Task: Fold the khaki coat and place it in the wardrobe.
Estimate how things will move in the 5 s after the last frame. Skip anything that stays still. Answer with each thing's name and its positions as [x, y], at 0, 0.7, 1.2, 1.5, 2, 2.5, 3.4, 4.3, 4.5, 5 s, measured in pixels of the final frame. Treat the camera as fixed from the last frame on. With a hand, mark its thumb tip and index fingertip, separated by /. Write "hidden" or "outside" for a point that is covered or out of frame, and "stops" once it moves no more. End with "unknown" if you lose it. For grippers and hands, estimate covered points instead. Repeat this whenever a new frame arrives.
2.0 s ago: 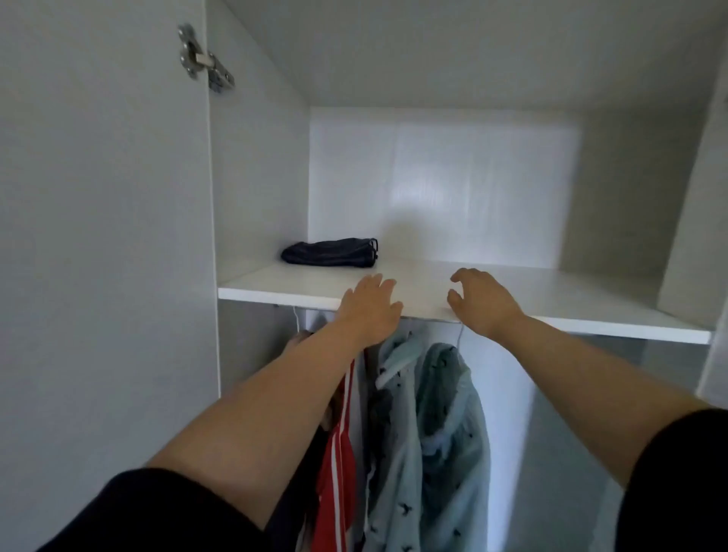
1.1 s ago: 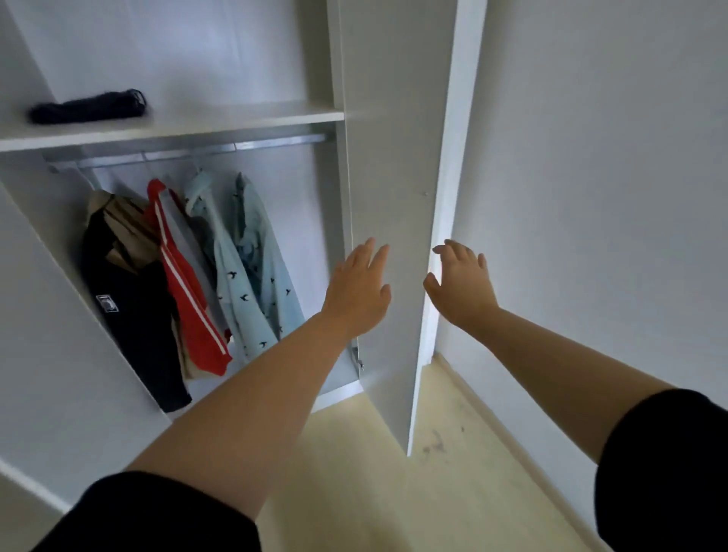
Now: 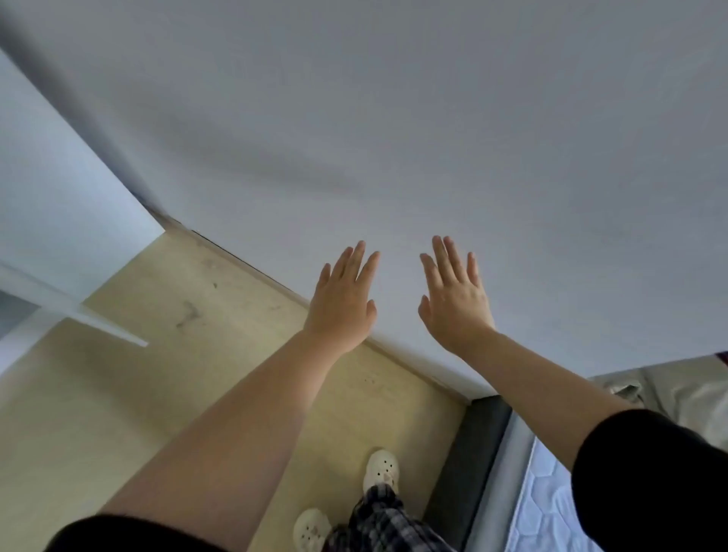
khaki hooded coat: hidden hidden [673, 415] [673, 415] [673, 415] [672, 424] [596, 425] [547, 432] [541, 431] [536, 442]
left hand: [368, 292]/[373, 243] [396, 374]/[394, 349] [485, 428]/[490, 400] [538, 457]/[540, 425] [555, 473]/[554, 443] [538, 441]/[540, 431] [520, 427]/[537, 441] [469, 440]/[454, 430] [523, 457]/[514, 433] [529, 456]/[522, 460]
right hand: [424, 291]/[428, 247] [423, 369]/[425, 346] [509, 424]/[517, 400] [559, 458]/[574, 437] [605, 474]/[627, 465] [608, 464]/[596, 446] [572, 465]/[580, 484] [626, 498]/[642, 487] [604, 489]/[630, 467] [571, 468]/[567, 470]

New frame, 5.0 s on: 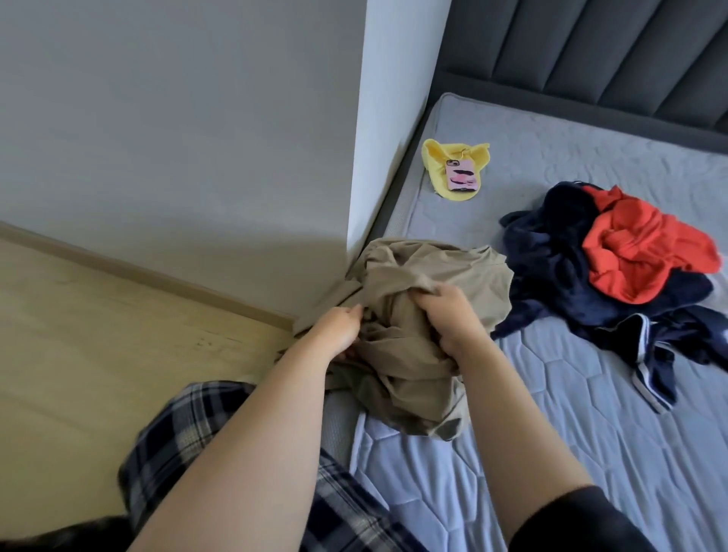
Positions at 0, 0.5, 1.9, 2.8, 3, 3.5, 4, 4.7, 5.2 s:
khaki hooded coat: [404, 330] [415, 337] [396, 335] [252, 262] [85, 209] outside outside outside outside
left hand: [359, 305]/[361, 326] [392, 300]/[393, 285] [326, 276]/[335, 275] outside/[42, 199] outside unknown
right hand: [409, 290]/[401, 292] [456, 317]/[450, 305] [461, 299]/[468, 280] outside unknown

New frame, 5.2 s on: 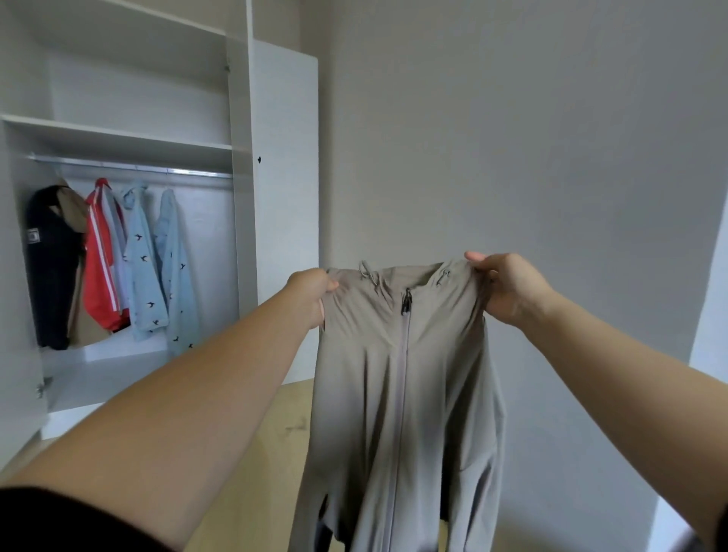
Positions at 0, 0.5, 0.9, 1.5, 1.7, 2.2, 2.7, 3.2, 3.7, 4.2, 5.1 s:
khaki hooded coat: [404, 398] [417, 336] [416, 334] [345, 411] [354, 413] [390, 422] [374, 437] [398, 437] [410, 438] [425, 473] [406, 436]
left hand: [332, 290]/[335, 280] [378, 323]/[381, 289] [358, 282]/[359, 267] [325, 276]/[365, 270] [348, 274]/[376, 273] [339, 286]/[363, 283] [370, 281]/[387, 272] [330, 304]/[360, 299] [331, 315]/[345, 312] [369, 351]/[360, 326] [360, 323]/[350, 326]
right hand: [474, 272]/[460, 256] [482, 239]/[466, 212] [498, 222]/[503, 179] [423, 337]/[415, 322] [399, 357]/[393, 330] [431, 332]/[422, 347] [399, 435]/[394, 387] [489, 340]/[471, 344] [504, 310]/[475, 301] [449, 366]/[465, 360] [444, 352]/[462, 357]

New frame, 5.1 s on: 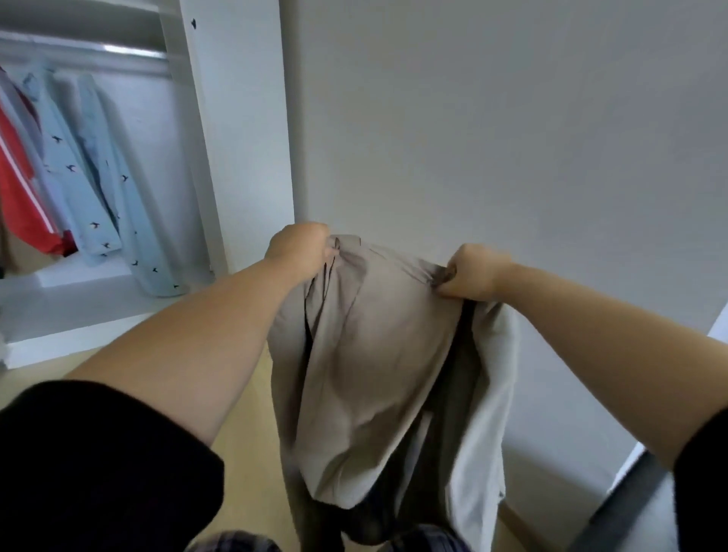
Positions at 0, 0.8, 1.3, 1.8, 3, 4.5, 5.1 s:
khaki hooded coat: [387, 381] [397, 328] [674, 400] outside outside outside outside
left hand: [331, 248]/[318, 252] [342, 273]/[343, 277] [606, 67]/[558, 59] outside outside outside outside
right hand: [435, 284]/[457, 290] [487, 263]/[479, 265] outside unknown

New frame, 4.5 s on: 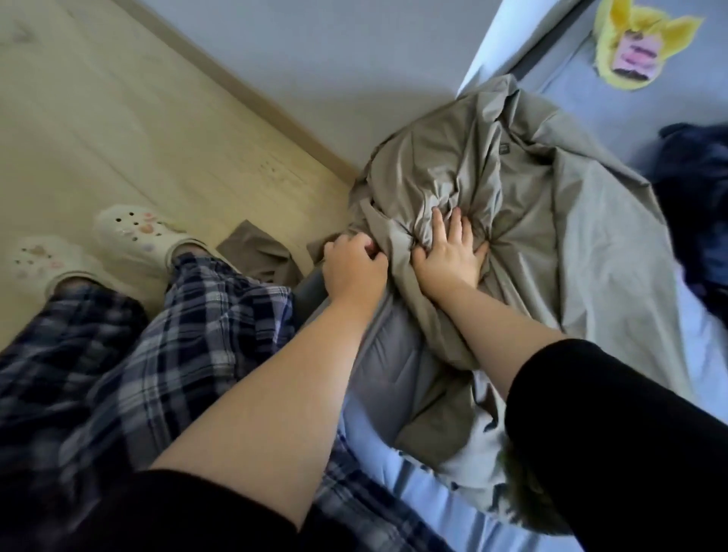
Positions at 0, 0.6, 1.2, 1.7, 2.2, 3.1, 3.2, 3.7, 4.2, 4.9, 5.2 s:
khaki hooded coat: [512, 279] [536, 294] [542, 297] [515, 301] [512, 304] [520, 297] [524, 306] [544, 304] [565, 312] [541, 313] [531, 306]
left hand: [375, 249]/[372, 252] [399, 290]/[402, 296] [461, 356]/[462, 353] [341, 401]/[346, 425] [501, 379]/[508, 336] [560, 482]/[575, 389] [552, 472]/[595, 403] [551, 364]/[556, 369] [578, 348]/[589, 341] [559, 494]/[562, 455] [550, 430]/[569, 392]
right hand: [416, 248]/[436, 211] [459, 308]/[469, 324] [492, 306]/[465, 302] [451, 304]/[455, 312] [567, 355]/[593, 336] outside outside [694, 468]/outside [617, 402]/[632, 401] outside/[727, 440] [717, 436]/[715, 428]

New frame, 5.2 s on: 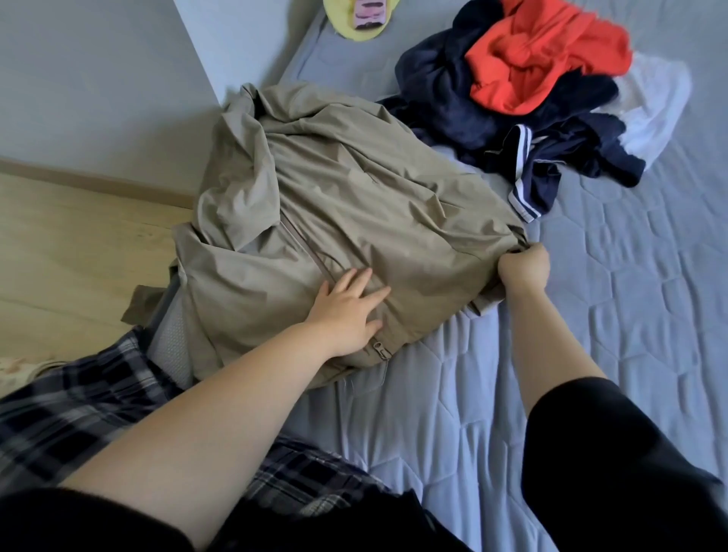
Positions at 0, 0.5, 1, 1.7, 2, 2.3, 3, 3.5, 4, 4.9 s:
khaki hooded coat: [336, 233] [321, 242] [315, 248] [316, 255] [321, 252] [322, 248] [322, 250] [313, 251] [323, 247] [324, 249]
left hand: [381, 316]/[390, 282] [311, 233]/[336, 248] [279, 319]/[306, 309] [288, 273]/[291, 284] [307, 214]/[322, 222] [326, 170]/[333, 177] [306, 177]/[303, 183] [295, 165]/[302, 163] [288, 150]/[295, 150] [290, 153]/[293, 165]
right hand: [514, 259]/[519, 254] [337, 229]/[345, 257] [389, 182]/[383, 194] [414, 218]/[411, 212] [362, 162]/[366, 183] [369, 145]/[365, 166] [345, 165]/[345, 189] [347, 133]/[338, 128] [323, 145]/[325, 144] [342, 164]/[344, 167]

